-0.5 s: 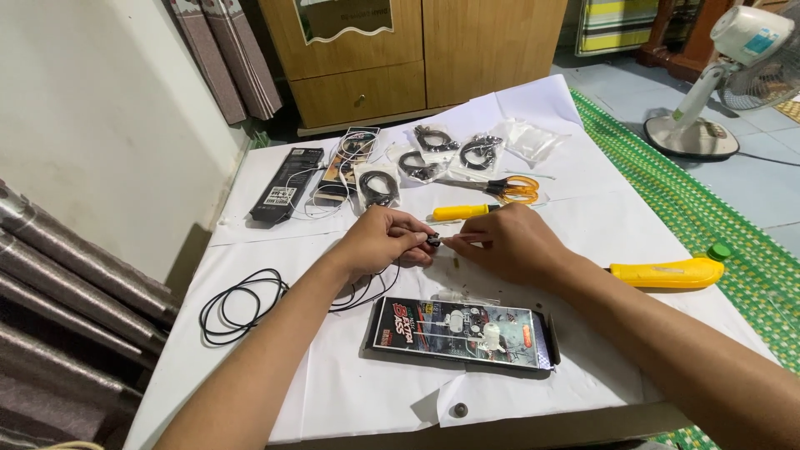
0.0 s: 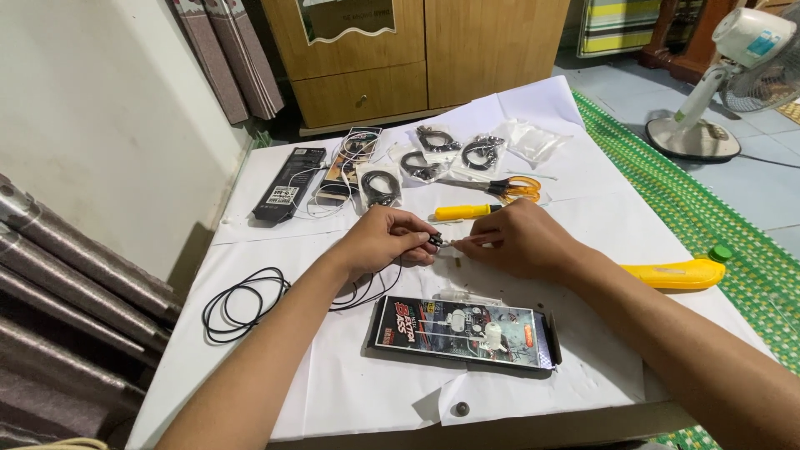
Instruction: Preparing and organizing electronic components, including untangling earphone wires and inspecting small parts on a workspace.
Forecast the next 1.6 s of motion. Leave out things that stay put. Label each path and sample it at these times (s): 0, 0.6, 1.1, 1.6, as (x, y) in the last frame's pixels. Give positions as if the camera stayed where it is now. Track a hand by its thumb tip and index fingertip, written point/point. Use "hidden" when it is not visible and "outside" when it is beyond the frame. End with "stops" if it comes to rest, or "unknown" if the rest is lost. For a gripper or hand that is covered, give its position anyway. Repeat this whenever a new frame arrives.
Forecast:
left hand: (424, 236)/(434, 233) (424, 237)/(434, 232) (435, 249)/(435, 235) (435, 246)/(434, 235)

